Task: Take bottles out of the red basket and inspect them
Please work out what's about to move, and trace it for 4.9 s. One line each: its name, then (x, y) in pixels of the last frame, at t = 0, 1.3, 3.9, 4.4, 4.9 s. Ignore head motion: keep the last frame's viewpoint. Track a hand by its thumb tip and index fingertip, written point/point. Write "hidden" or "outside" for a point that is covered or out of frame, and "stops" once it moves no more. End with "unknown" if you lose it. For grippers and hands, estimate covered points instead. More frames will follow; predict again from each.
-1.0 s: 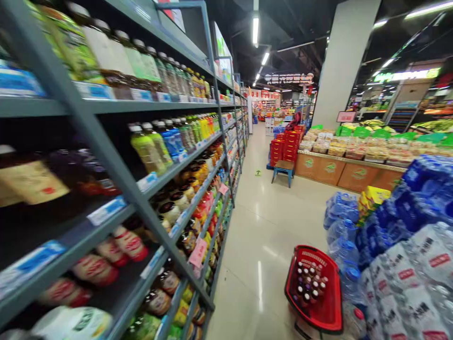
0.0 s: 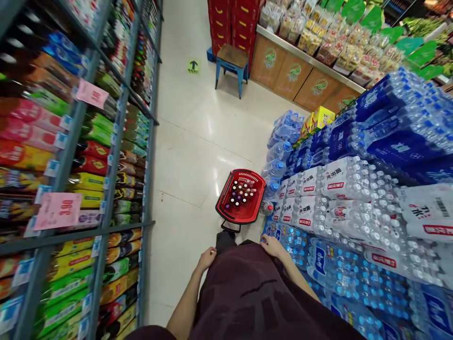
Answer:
white drink bottle with red label: hidden hidden (306, 244) (313, 223) (309, 228)
left hand: (216, 250)/(217, 252) (276, 249)/(268, 262) unknown

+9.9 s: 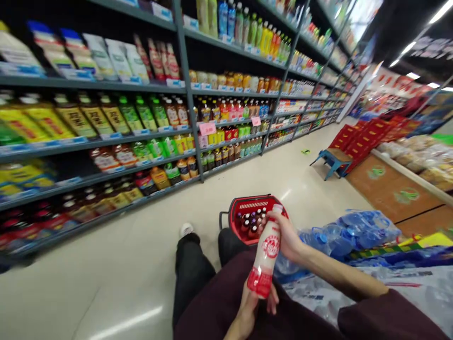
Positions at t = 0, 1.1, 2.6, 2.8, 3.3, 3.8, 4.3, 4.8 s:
white drink bottle with red label: (268, 251) (263, 245) (269, 270) (266, 266) (259, 251) (261, 256) stops
left hand: (275, 282)/(272, 289) (264, 278)/(252, 256) (281, 303)/(267, 285) (276, 297)/(263, 281) (262, 283)/(253, 263) (255, 284)/(262, 277) (256, 291)/(267, 281) (271, 292)/(264, 277)
right hand: (264, 214)/(265, 219) (257, 223)/(260, 221) (256, 244)/(258, 244) (253, 239)/(257, 240) (257, 227)/(259, 225) (260, 225)/(260, 225) (262, 221)/(266, 227) (261, 221)/(266, 227)

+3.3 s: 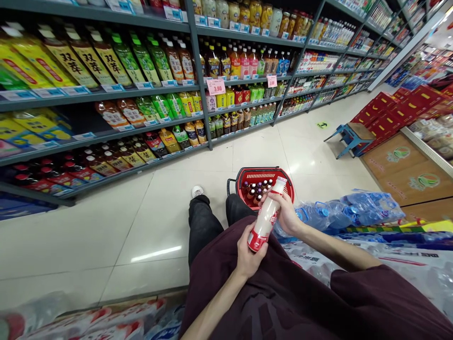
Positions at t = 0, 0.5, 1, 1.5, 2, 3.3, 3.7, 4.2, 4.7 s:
white drink bottle with red label: (267, 215) (268, 220) (271, 222) (270, 219) (270, 218) (268, 215) (268, 215) (268, 215) (266, 229)
left hand: (266, 241)/(259, 225) (260, 242)/(267, 236) (261, 247)/(271, 240) (274, 249)/(268, 237) (275, 244)/(265, 240) (272, 243)/(261, 243) (270, 240)/(264, 241) (270, 240)/(262, 242) (249, 241)/(271, 269)

